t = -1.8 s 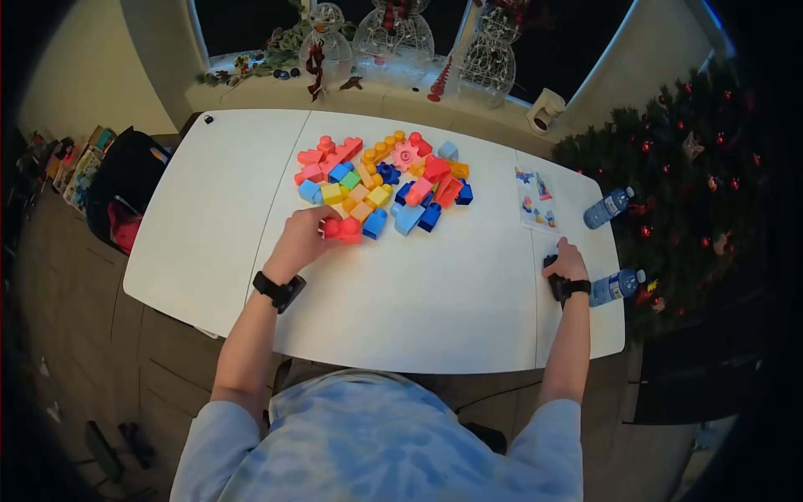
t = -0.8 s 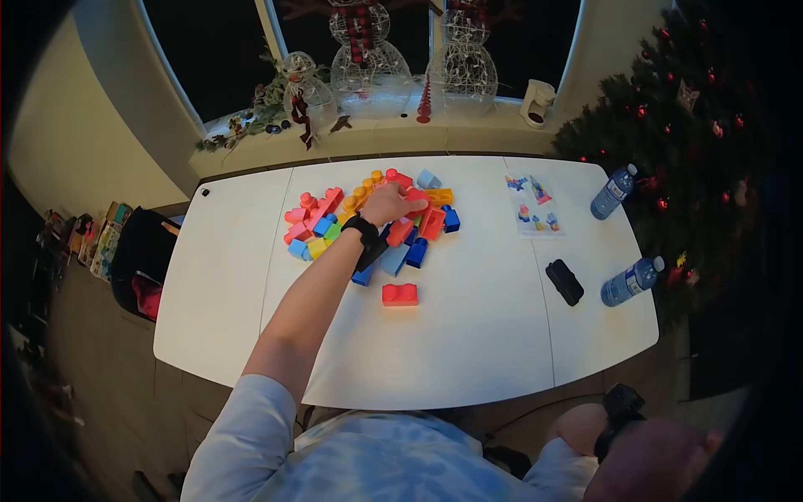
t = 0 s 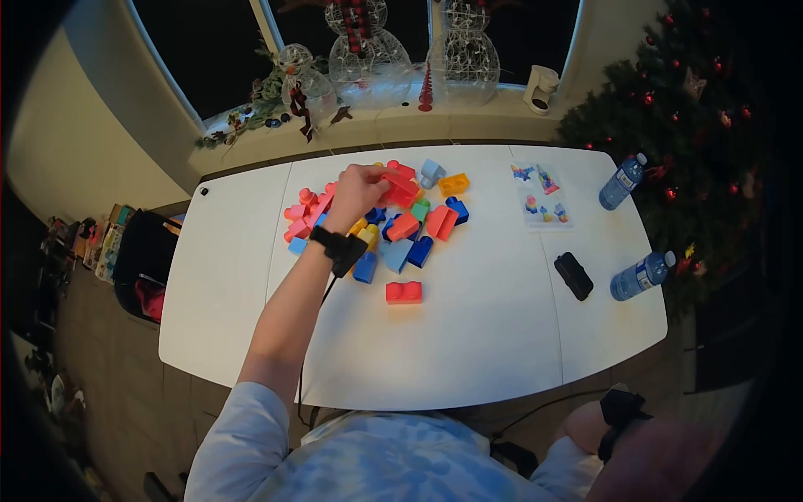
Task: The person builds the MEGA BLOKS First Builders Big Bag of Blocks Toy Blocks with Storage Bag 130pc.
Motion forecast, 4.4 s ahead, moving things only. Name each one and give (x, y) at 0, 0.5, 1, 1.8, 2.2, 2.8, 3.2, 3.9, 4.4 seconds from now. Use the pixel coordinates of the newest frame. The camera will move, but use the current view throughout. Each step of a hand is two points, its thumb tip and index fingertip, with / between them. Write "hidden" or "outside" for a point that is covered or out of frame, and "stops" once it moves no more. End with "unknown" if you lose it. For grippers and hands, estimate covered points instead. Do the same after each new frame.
red two-stud block: (404, 292) (404, 292) (402, 290) (384, 302) (374, 305) (370, 309) (369, 311) (374, 316) (365, 321)
red two-stud block: (398, 190) (350, 296) (337, 303) (346, 306) (343, 306) (343, 309) (345, 312) (348, 314) (336, 318)
red two-stud block: (400, 169) (400, 169) (400, 169) (400, 169) (400, 169) (395, 168) (388, 185) (407, 312) (403, 314)
left hand: (385, 177)/(393, 172) (347, 297)/(347, 286) (337, 310)/(339, 284) (351, 318)/(347, 292) (358, 318)/(354, 294) (356, 319)/(353, 299) (355, 322)/(352, 302) (360, 323)/(357, 304) (345, 311)/(339, 272)

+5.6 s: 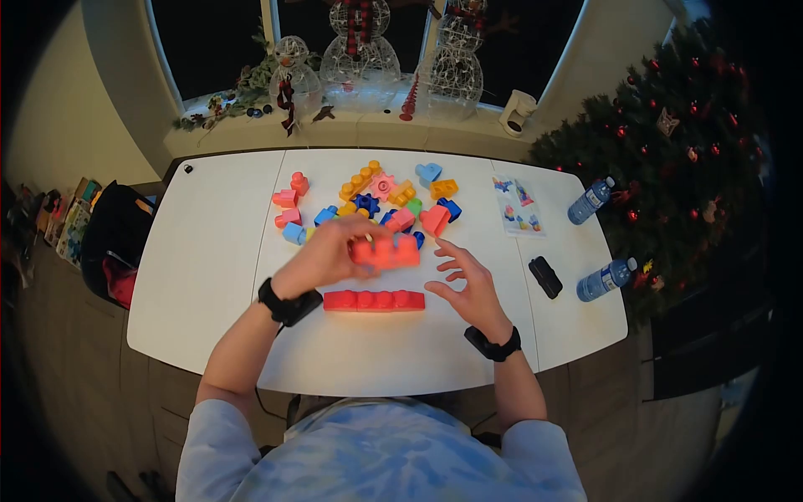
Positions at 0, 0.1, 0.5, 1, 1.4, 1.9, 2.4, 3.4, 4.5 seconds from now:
red two-stud block: (340, 301) hidden hidden hidden hidden (343, 321) stops
long pink four-stud block: (384, 252) (392, 287) (383, 296) (381, 299) (379, 301) (384, 317) stops
long orange four-stud block: (360, 179) (360, 179) (360, 179) (360, 179) (360, 179) (361, 177) (347, 164) (377, 302) (377, 301)
left hand: (374, 273)/(386, 235) (383, 304)/(396, 269) (376, 305)/(381, 275) (370, 308)/(370, 288) (372, 311)/(370, 289) (349, 185)/(339, 173) (330, 180)/(326, 166) (355, 329)/(359, 287) (282, 221)/(278, 212)
right hand: (428, 280)/(437, 243) (412, 291)/(416, 251) (396, 304)/(393, 281) (394, 305)/(390, 288) (395, 307)/(391, 288) (406, 323)/(402, 304) (405, 328)/(401, 305) stops

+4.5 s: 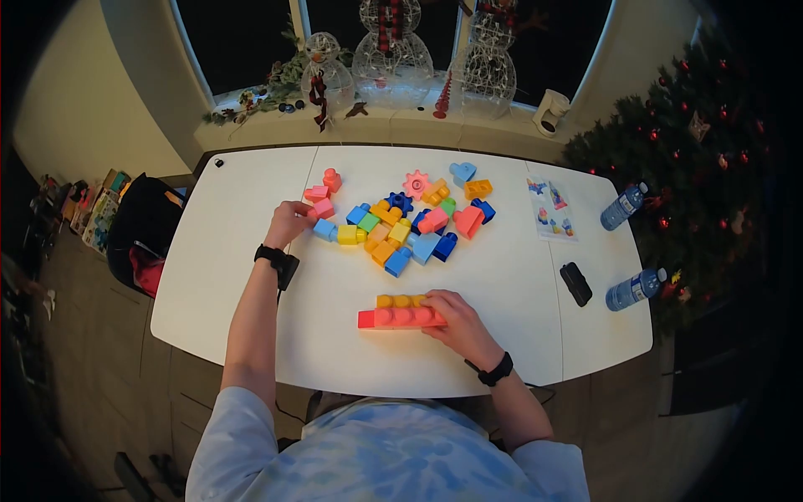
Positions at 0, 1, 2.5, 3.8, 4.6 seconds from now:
small pink block: (321, 210) (384, 298) (380, 298) (380, 298) (373, 293)
small pink block: (433, 221) (433, 221) (410, 279) (404, 296) (401, 296)
small pink block: (316, 193) (316, 193) (316, 193) (316, 193) (349, 190)
small pink block: (331, 179) (331, 179) (331, 179) (331, 179) (369, 184)
left hand: (313, 217)/(309, 207) (387, 309)/(388, 286) (386, 326)/(386, 288) stops
right hand: (427, 327)/(426, 302) (427, 328)/(426, 302) (409, 289)/(410, 267) (374, 189)/(367, 158) (356, 204)/(363, 183)

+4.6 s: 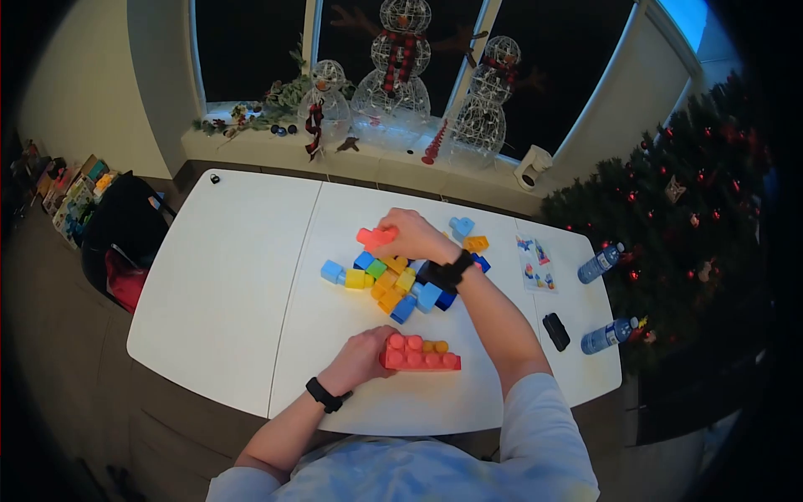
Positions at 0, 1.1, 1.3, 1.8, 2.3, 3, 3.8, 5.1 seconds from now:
small pink block: (370, 237) (432, 342) (431, 341) (430, 341) (430, 341) (429, 341) hidden (431, 342)
small pink block: (388, 233) (453, 309) (453, 309) (452, 311) (452, 341) (448, 342) hidden (448, 343)
orange two-stud block: (442, 247) (442, 247) (442, 247) (442, 247) (442, 247) (439, 246) (427, 338) (413, 349)
right hand: (377, 252)/(381, 231) (436, 339)/(432, 325) (436, 342)/(430, 330) (454, 311)/(450, 294) (453, 342)/(449, 329) (434, 248)/(453, 226) (427, 360)/(422, 321) (392, 267)/(380, 245)

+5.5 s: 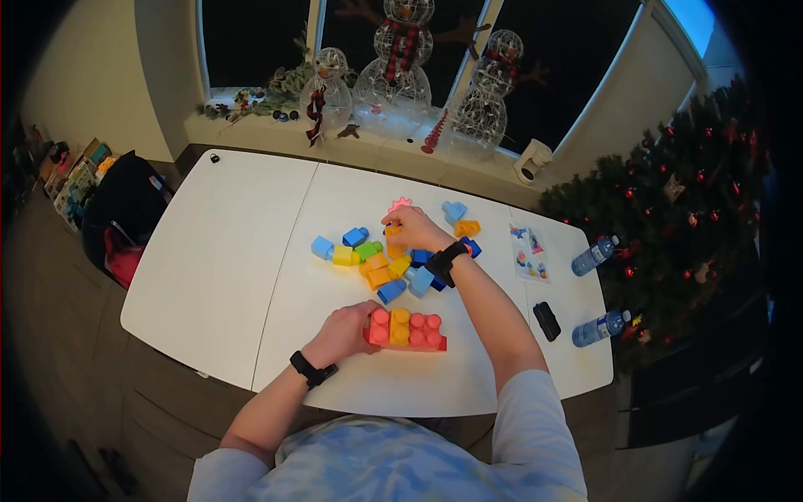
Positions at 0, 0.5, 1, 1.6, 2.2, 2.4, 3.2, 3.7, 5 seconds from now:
long pink four-stud block: (408, 338) (406, 338) (401, 342) (388, 337) (388, 342) (388, 342) (387, 341) stops
small pink block: (380, 318) (380, 317) (380, 317) (380, 317) (362, 316) (361, 315) (361, 315) (363, 316) hidden
small pink block: (434, 323) (432, 323) (435, 321) (425, 321) (416, 320) (416, 320) (416, 319) (417, 319) hidden
orange two-stud block: (399, 326) (398, 326) (399, 325) (400, 326) (382, 326) (382, 325) (382, 323) (382, 323) (382, 333)
orange two-stud block: (394, 241) (435, 298) (420, 326) (418, 328) (399, 328) (399, 327) (399, 325) (400, 325) (399, 338)
small orange block: (379, 277) (379, 277) (379, 277) (379, 277) (379, 277) (379, 277) (418, 276) (470, 244) (369, 311)
small light orange block: (374, 262) (374, 262) (374, 262) (374, 262) (369, 268) (374, 265) (397, 253) stops
left hand: (377, 346)/(381, 312) (377, 345)/(380, 311) (376, 346)/(381, 311) (378, 344)/(382, 310) (364, 345)/(365, 310) (363, 344)/(364, 309) (364, 342)/(364, 309) (369, 344)/(369, 295) (376, 345)/(369, 303)
right hand: (390, 241)/(384, 222) (417, 284)/(433, 275) (421, 338)/(421, 295) (411, 346)/(408, 305) (374, 283)/(365, 264) (391, 278)/(379, 260) (421, 274)/(418, 253) (461, 252)/(467, 235) (372, 315)/(371, 297)

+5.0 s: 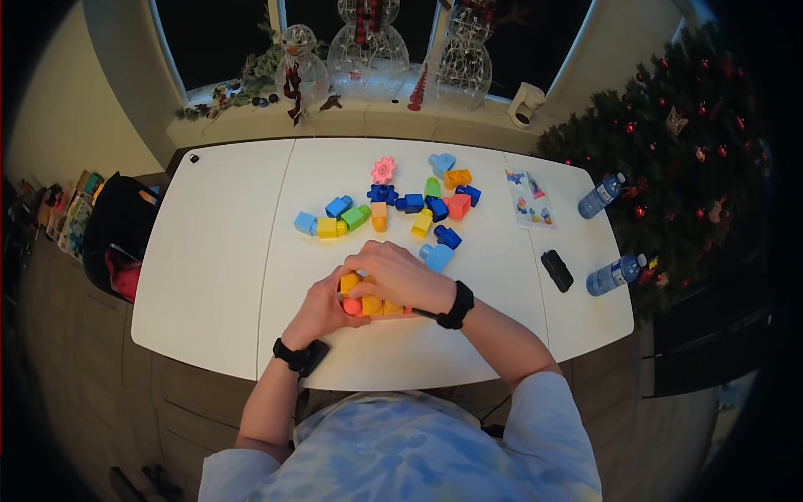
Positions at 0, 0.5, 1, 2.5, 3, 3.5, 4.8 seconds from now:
red two-stud block: hidden (425, 307) (426, 307) (425, 306) (425, 308) hidden (385, 306)
long pink four-stud block: (375, 312) (382, 313) (382, 313) (382, 312) (384, 313) (383, 312) (340, 310)
orange two-stud block: (371, 305) (372, 295) (372, 294) (371, 297) (373, 301) (373, 303) (330, 301)
orange two-stud block: (393, 307) (393, 294) (393, 293) (392, 296) (394, 300) (394, 303) (350, 301)
small orange block: (350, 284) (351, 285) (350, 284) (351, 284) (352, 284) (352, 284) (306, 281)
small light orange block: (379, 216) (378, 218) (409, 217) (412, 282) (411, 281) (411, 279) (369, 279)
orange two-stud block: (457, 178) (457, 178) (457, 178) (450, 180) (390, 265) (380, 281) (338, 280)
small light blue block: (306, 223) (306, 223) (306, 223) (306, 223) (306, 223) (306, 223) (389, 228)
small blue block: (339, 206) (339, 206) (339, 206) (339, 206) (339, 206) (339, 206) (404, 207)
left hand: (369, 317)/(356, 274) (366, 318)/(353, 282) (366, 317)/(354, 279) (368, 318)/(353, 280) (367, 317)/(353, 280) (367, 317)/(354, 280) (327, 316)/(312, 283)
right hand: (358, 287)/(355, 268) (397, 213)/(375, 206) (406, 231)/(407, 205) (456, 177)/(451, 168) (388, 274)/(394, 251) (379, 285)/(386, 273) (412, 268)/(381, 235)

